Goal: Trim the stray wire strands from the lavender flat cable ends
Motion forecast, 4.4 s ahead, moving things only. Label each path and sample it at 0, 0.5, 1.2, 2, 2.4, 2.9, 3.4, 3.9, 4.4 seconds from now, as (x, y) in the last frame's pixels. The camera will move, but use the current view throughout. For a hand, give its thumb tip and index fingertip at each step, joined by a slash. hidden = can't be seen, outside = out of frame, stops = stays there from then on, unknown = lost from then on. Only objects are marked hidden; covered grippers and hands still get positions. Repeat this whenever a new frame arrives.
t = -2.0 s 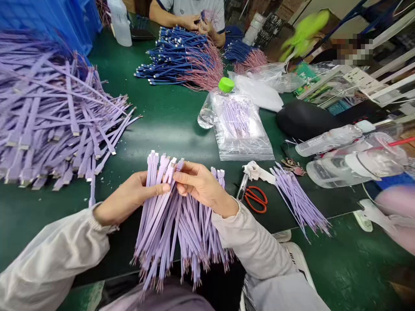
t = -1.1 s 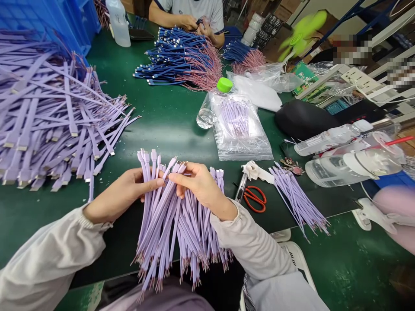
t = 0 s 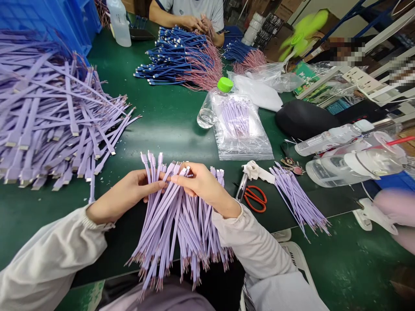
left hand: (172, 183)/(171, 184) (176, 190)/(171, 187) (169, 197)/(169, 195) (171, 185)/(171, 184) (173, 185)/(170, 190) (174, 189)/(167, 193) (175, 188)/(168, 194) (172, 182)/(174, 184) (173, 186)/(172, 188)
right hand: (168, 177)/(179, 181) (168, 171)/(174, 175) (172, 168)/(178, 176) (181, 161)/(184, 170) (172, 170)/(178, 174) (171, 170)/(167, 170) (175, 168)/(174, 172) (175, 166)/(184, 174) (165, 179)/(165, 177)

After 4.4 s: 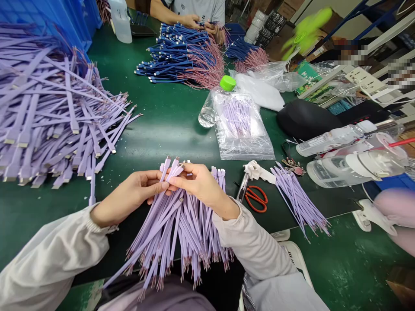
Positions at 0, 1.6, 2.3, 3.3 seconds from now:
bundle of lavender flat cables: (178, 220) (194, 224) (225, 219) (318, 239)
left hand: (175, 186)/(174, 188) (163, 222)/(169, 210) (249, 214)/(236, 191) (245, 136)/(249, 140)

